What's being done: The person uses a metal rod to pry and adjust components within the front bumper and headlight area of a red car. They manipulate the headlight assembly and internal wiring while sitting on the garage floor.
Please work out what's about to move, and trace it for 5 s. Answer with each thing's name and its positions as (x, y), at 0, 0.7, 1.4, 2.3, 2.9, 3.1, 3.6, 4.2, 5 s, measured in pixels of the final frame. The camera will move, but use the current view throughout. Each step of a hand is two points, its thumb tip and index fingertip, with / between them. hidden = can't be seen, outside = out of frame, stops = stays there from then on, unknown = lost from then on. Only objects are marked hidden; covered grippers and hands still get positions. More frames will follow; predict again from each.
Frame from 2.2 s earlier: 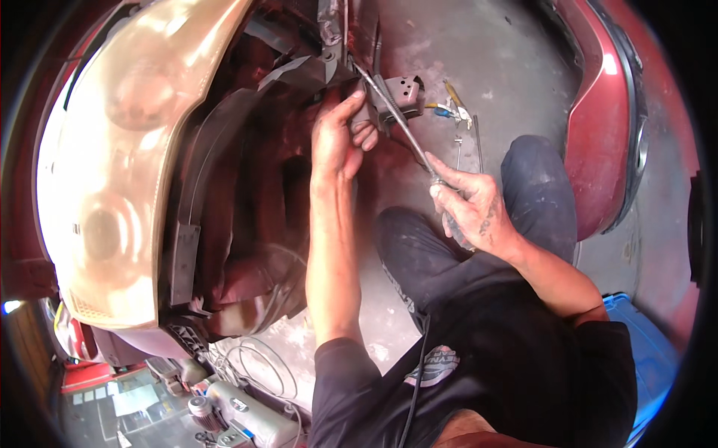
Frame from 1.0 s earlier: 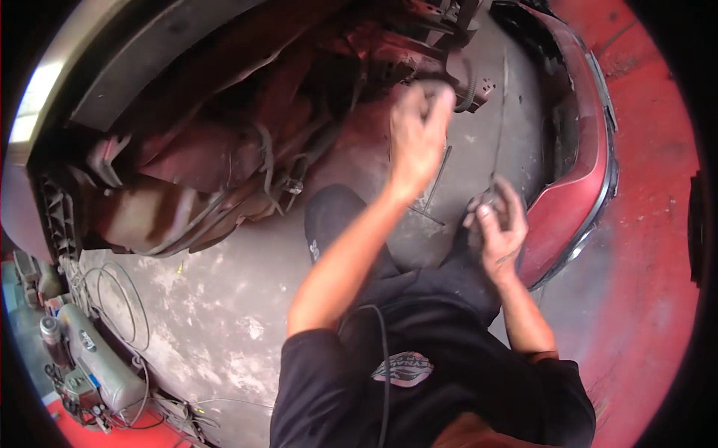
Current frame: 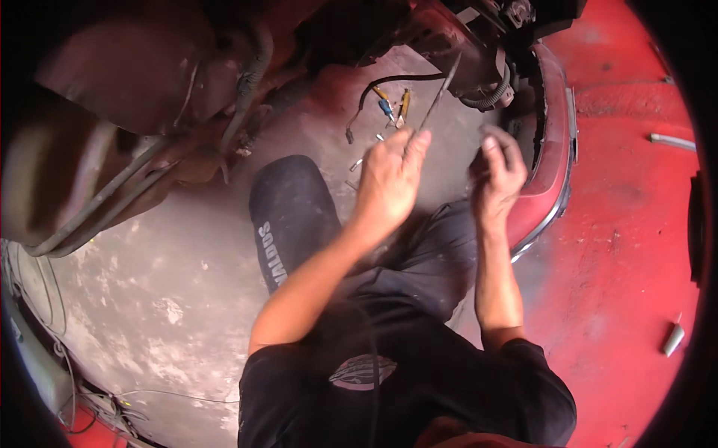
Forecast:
long screwdriver: (424, 121) (416, 141) (459, 87) (445, 93) (426, 87) (416, 83) (413, 75) (380, 85) outside
left hand: (429, 140)/(414, 154) (413, 193)/(404, 156) (451, 119)/(457, 91) (424, 132)/(432, 100) (386, 127)/(419, 79) (375, 131)/(399, 85) (380, 129)/(392, 91) (359, 158)/(355, 130) (504, 48)/(481, 38)
right hand: (487, 139)/(481, 132) (532, 49)/(528, 29) (506, 77)/(498, 87) (474, 51)/(458, 57) (447, 55)/(429, 65) (430, 59)/(414, 75) (515, 55)/(505, 47) (493, 39)/(492, 35) (500, 44)/(498, 38)

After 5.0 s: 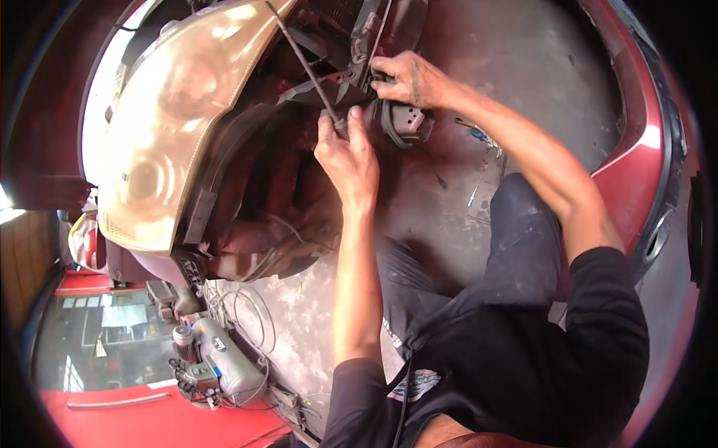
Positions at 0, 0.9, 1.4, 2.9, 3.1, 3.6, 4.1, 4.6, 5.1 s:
long screwdriver: (315, 82) (304, 84) (323, 104) (346, 150) (351, 153) (348, 159) (348, 152) stops
left hand: (356, 112)/(350, 117) (350, 103)/(350, 116) (354, 146)/(345, 142) (335, 188)/(331, 191) (344, 185)/(338, 192) (342, 192)/(336, 199) (344, 183)/(335, 194) (338, 187)/(330, 186) (347, 186)/(339, 185)

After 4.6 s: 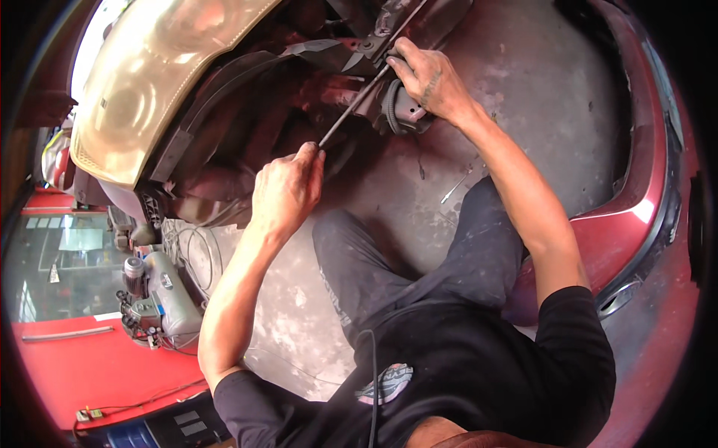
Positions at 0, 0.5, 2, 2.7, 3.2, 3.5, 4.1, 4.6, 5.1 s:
long screwdriver: (339, 124) (350, 125) (349, 125) (345, 130) (342, 124) (340, 125) (331, 119) (360, 210) (381, 236)
left hand: (321, 157)/(313, 154) (330, 158)/(322, 154) (328, 161)/(320, 154) (333, 170)/(323, 162) (326, 164)/(318, 162) (321, 160)/(311, 163) (312, 160)/(307, 163) (369, 246)/(367, 250) (388, 264)/(385, 266)
right hand: (391, 64)/(396, 53) (397, 59)/(402, 50) (399, 63)/(403, 59) (399, 62)/(395, 50) (395, 62)/(397, 55) (397, 62)/(401, 57) (400, 65)/(407, 57) (518, 125)/(506, 124) (492, 180)/(495, 179)

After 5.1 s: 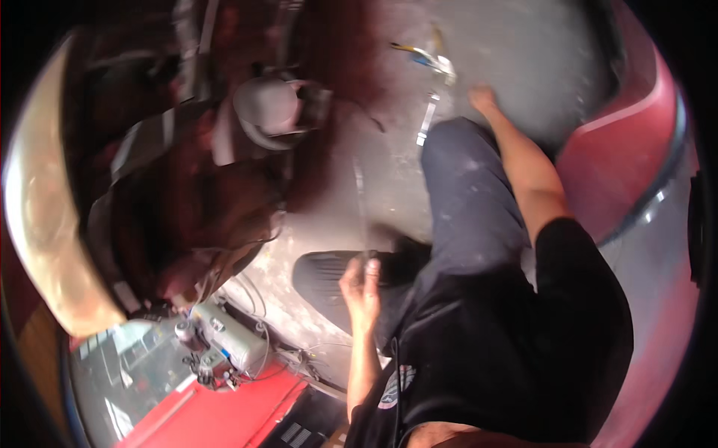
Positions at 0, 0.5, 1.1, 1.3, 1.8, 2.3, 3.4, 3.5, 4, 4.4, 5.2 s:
long screwdriver: (363, 218) (355, 204) (347, 88) (453, 46) (471, 63) (488, 61) hidden hidden (478, 76) stops
metal T-handle socket wrench: (459, 95) (459, 95) (459, 95) (459, 95) (459, 95) (459, 95) (459, 95) (459, 95) (459, 95) (483, 50) outside
left hand: (376, 259)/(376, 257) (373, 238)/(368, 233) (304, 147)/(276, 139) (162, 143)/(167, 150) (137, 156)/(175, 146) (146, 166)/(166, 137) (136, 143)/(151, 113) (143, 155)/(163, 118) (181, 178)/(176, 172) outside (160, 187)/(163, 174)
right hand: (468, 91)/(472, 88) (470, 98)/(468, 95) (395, 178)/(386, 146) (432, 110)/(430, 96) (463, 75)/(472, 63) (499, 83)/(498, 64) (490, 116)/(497, 98) (492, 114)/(495, 102) (459, 129)/(466, 133) (483, 68)/(485, 70) (590, 73)/(568, 46)

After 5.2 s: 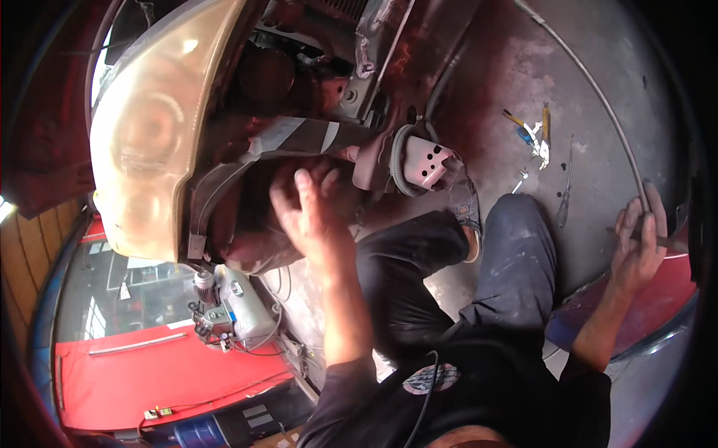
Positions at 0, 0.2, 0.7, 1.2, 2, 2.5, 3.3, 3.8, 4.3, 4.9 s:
metal T-handle socket wrench: (611, 118) (569, 121) (439, 135) (401, 133) (402, 118) (400, 135) (311, 159) (323, 121) (337, 110) (323, 100)
left hand: (293, 176)/(293, 162) (315, 141)/(334, 139) (320, 151)/(340, 159) (320, 165)/(318, 158) (341, 170)/(312, 163) (333, 171)/(332, 177) (347, 128)/(366, 144) (363, 167)/(358, 172) unknown
right hand: (652, 214)/(645, 183) (648, 230)/(634, 194) (537, 191)/(506, 160) (475, 171)/(441, 140) (495, 159)/(462, 136) (479, 169)/(450, 153) (439, 158)/(428, 114) (475, 108)/(465, 72) (566, 90)/(483, 19) (531, 50)/outside

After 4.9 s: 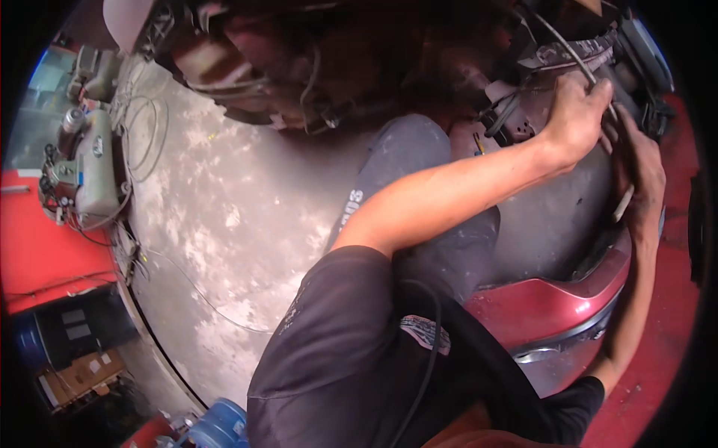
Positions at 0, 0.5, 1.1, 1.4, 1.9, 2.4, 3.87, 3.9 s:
metal T-handle socket wrench: (589, 78) (600, 105) (618, 124) (615, 127) (593, 107) (586, 108) (592, 101) (592, 99)
left hand: (608, 86)/(615, 101) (594, 86)/(591, 101) outside outside (507, 51)/(497, 29) (568, 107)/(583, 108) (583, 106)/(589, 102) (579, 104)/(584, 100)
right hand: (622, 151)/(628, 109) (629, 177)/(602, 140) (627, 181)/(599, 130) (625, 196)/(601, 131) (608, 160)/(614, 134) (616, 200)/(608, 165) (620, 167)/(622, 138) (616, 163)/(615, 138)

